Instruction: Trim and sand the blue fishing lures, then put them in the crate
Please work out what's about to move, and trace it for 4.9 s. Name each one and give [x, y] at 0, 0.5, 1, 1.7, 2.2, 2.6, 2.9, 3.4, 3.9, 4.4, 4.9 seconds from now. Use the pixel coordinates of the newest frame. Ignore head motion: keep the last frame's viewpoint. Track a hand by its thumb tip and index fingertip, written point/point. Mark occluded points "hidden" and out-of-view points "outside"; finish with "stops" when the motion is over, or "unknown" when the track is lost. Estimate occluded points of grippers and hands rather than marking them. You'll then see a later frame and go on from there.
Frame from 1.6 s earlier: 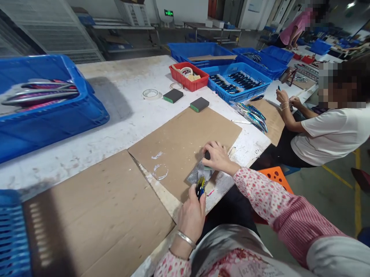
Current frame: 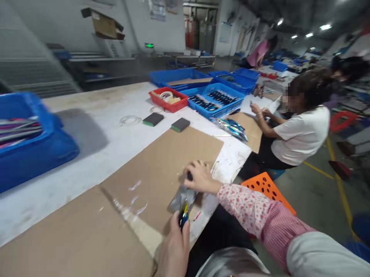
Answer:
blue and silver fishing lure: [183, 217] hidden hidden [170, 222] [170, 224] stops
dark sanding sponge: [190, 175] [187, 192] [198, 171] [178, 188] [182, 187] [190, 183] [179, 187] [191, 182] [171, 192] [180, 187] [191, 181]
right hand: [184, 190]/[186, 181] [180, 198]/[183, 185] [190, 179]/[193, 172] [176, 197]/[176, 187] [177, 196]/[177, 187] [181, 193]/[180, 185] [176, 196]/[175, 188] [180, 193]/[179, 185] [175, 198]/[174, 188] [177, 195]/[176, 186] [180, 192]/[179, 184]

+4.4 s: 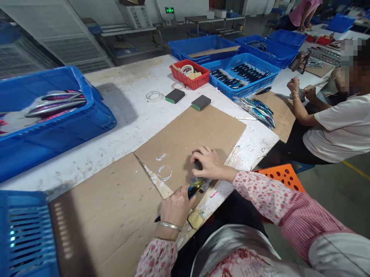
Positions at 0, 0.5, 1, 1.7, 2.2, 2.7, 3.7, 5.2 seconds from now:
blue and silver fishing lure: [191, 192] [191, 192] [191, 191] [189, 191] [196, 185] [196, 189] [201, 185] [196, 189]
dark sanding sponge: [198, 163] [209, 159] [204, 159] [192, 158] [211, 148] [205, 151] [211, 145] [213, 150]
left hand: [190, 195]/[187, 190] [190, 196]/[187, 191] [190, 195]/[186, 191] [189, 195]/[184, 191] [193, 193]/[193, 177] [202, 190]/[201, 175] [201, 198]/[199, 179] [203, 192]/[204, 176]
right hand: [195, 170]/[195, 162] [198, 168]/[198, 160] [196, 170]/[196, 162] [186, 167]/[187, 159] [204, 152]/[206, 146] [199, 156]/[201, 151] [206, 148]/[208, 142] [207, 163]/[207, 156]

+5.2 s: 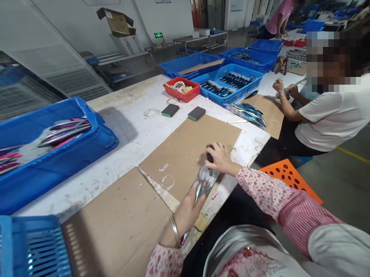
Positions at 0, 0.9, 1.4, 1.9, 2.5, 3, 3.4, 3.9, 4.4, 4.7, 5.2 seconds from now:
dark sanding sponge: [210, 155] [211, 163] [194, 169] [209, 163] [204, 167] [215, 162] [213, 163] [207, 165] [214, 157] [199, 167] [204, 165]
left hand: [205, 195]/[204, 181] [197, 196]/[196, 187] [197, 196]/[195, 189] [199, 195]/[197, 187] [200, 194]/[198, 186] stops
right hand: [206, 168]/[205, 162] [205, 172]/[204, 165] [197, 175]/[196, 168] [203, 173]/[201, 167] [205, 174]/[203, 167] [209, 173]/[206, 167] [211, 172]/[209, 166] [207, 178]/[204, 173] [211, 163]/[209, 158] [198, 171]/[197, 166] [201, 171]/[200, 166]

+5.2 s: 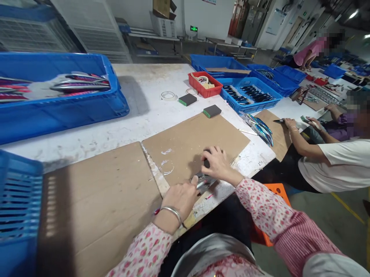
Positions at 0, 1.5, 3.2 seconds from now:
dark sanding sponge: [207, 161] [206, 153] [218, 149]
right hand: [203, 166]/[203, 161] [200, 161]/[201, 155] [212, 150]/[215, 143]

